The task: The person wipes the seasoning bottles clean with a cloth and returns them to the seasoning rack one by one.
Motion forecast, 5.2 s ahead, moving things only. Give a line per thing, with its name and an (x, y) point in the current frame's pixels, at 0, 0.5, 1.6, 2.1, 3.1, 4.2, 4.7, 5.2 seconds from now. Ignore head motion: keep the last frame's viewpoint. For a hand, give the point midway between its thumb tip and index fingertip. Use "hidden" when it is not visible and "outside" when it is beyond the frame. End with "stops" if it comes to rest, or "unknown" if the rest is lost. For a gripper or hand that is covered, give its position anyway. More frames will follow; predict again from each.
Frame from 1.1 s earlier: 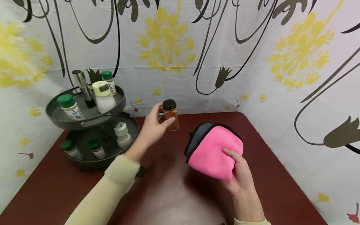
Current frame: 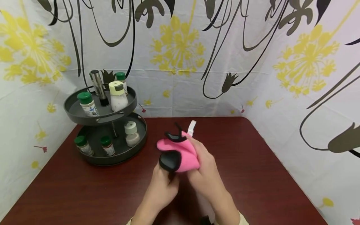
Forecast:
orange-brown spice jar with black lid: hidden hidden hidden (173, 158) (175, 159) (174, 168) (175, 163) (177, 159)
pink and gray cleaning cloth: (179, 153) (178, 153) (179, 148) (185, 145) (181, 138) (179, 147) (182, 148) (192, 144)
left hand: (184, 163) (178, 159) (179, 156) (183, 152) (185, 154) (186, 157) (183, 156) (186, 155)
right hand: (188, 148) (187, 148) (185, 146) (187, 144) (185, 141) (186, 143) (192, 146) (191, 149)

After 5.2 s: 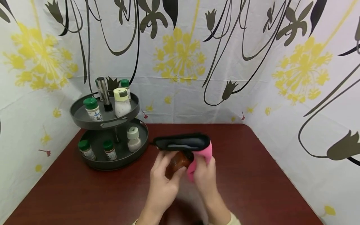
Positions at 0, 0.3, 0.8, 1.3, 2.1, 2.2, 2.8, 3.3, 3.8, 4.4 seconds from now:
orange-brown spice jar with black lid: (178, 162) (175, 170) (176, 168) (176, 171) (178, 164) (178, 163) (181, 158) (177, 157) (172, 152) (176, 152)
pink and gray cleaning cloth: (193, 148) (179, 151) (183, 151) (180, 155) (193, 153) (192, 153) (198, 146) (195, 149) (191, 159) (193, 155)
left hand: (187, 159) (185, 159) (188, 160) (185, 163) (187, 159) (186, 157) (184, 152) (181, 152) (178, 149) (178, 150)
right hand: (191, 153) (187, 146) (191, 146) (189, 151) (196, 155) (195, 158) (194, 156) (190, 160) (183, 161) (191, 153)

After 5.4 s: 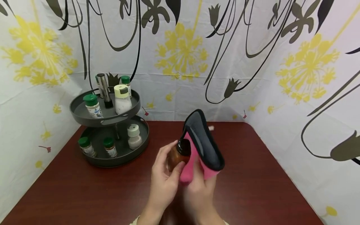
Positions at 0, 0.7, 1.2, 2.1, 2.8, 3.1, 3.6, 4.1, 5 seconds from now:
orange-brown spice jar with black lid: (179, 155) (164, 149) (167, 149) (177, 154) (179, 154) (177, 153) (176, 153) (177, 151) (179, 152)
pink and gray cleaning cloth: (201, 148) (184, 164) (185, 164) (196, 151) (199, 143) (196, 149) (196, 146) (196, 144) (196, 153)
left hand: (184, 150) (162, 141) (174, 145) (185, 152) (188, 153) (184, 151) (180, 148) stops
right hand: (198, 148) (185, 159) (183, 160) (194, 155) (198, 144) (193, 151) (194, 148) (191, 145) (192, 150)

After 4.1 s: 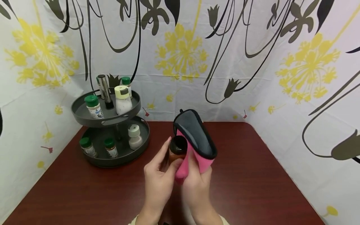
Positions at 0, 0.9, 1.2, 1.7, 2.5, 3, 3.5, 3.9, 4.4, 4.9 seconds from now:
orange-brown spice jar with black lid: (177, 151) (178, 151) (180, 151) (178, 152) (176, 154) (178, 154) (179, 153) (181, 155) (180, 154) (182, 143)
pink and gray cleaning cloth: (195, 144) (195, 153) (196, 149) (195, 153) stops
left hand: (179, 147) (182, 148) (182, 148) (181, 150) (179, 149) (182, 151) (182, 151) (184, 152) (184, 152) (186, 143)
right hand: (190, 145) (191, 150) (191, 146) (192, 148) (194, 147) (196, 147) (193, 151) (197, 149) (197, 147) (195, 146)

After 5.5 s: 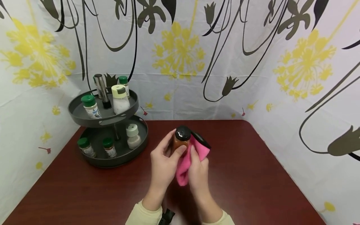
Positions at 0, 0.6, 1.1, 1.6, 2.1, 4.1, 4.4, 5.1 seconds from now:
orange-brown spice jar with black lid: (181, 141) (168, 135) (173, 142) (180, 147) (181, 144) (181, 151) (180, 150) (179, 154)
pink and gray cleaning cloth: (193, 155) (186, 155) (190, 156) (200, 146) (192, 156) (196, 156) stops
left hand: (186, 138) (171, 129) (181, 138) (188, 144) (188, 141) (189, 146) (189, 146) (187, 150)
right hand: (192, 148) (186, 147) (190, 146) (200, 140) (191, 142) (195, 152) unknown

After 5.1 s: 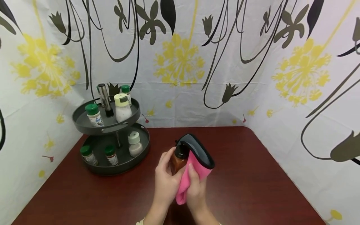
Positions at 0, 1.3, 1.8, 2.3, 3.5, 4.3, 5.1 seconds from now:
orange-brown spice jar with black lid: (179, 159) (177, 161) (178, 163) (180, 162) (185, 160) (180, 154) (178, 152)
pink and gray cleaning cloth: (195, 163) (194, 165) (193, 168) (196, 162) (201, 160) (196, 159) (189, 170)
right hand: (191, 162) (191, 160) (189, 164) (195, 153) (201, 153) (195, 148) (192, 151)

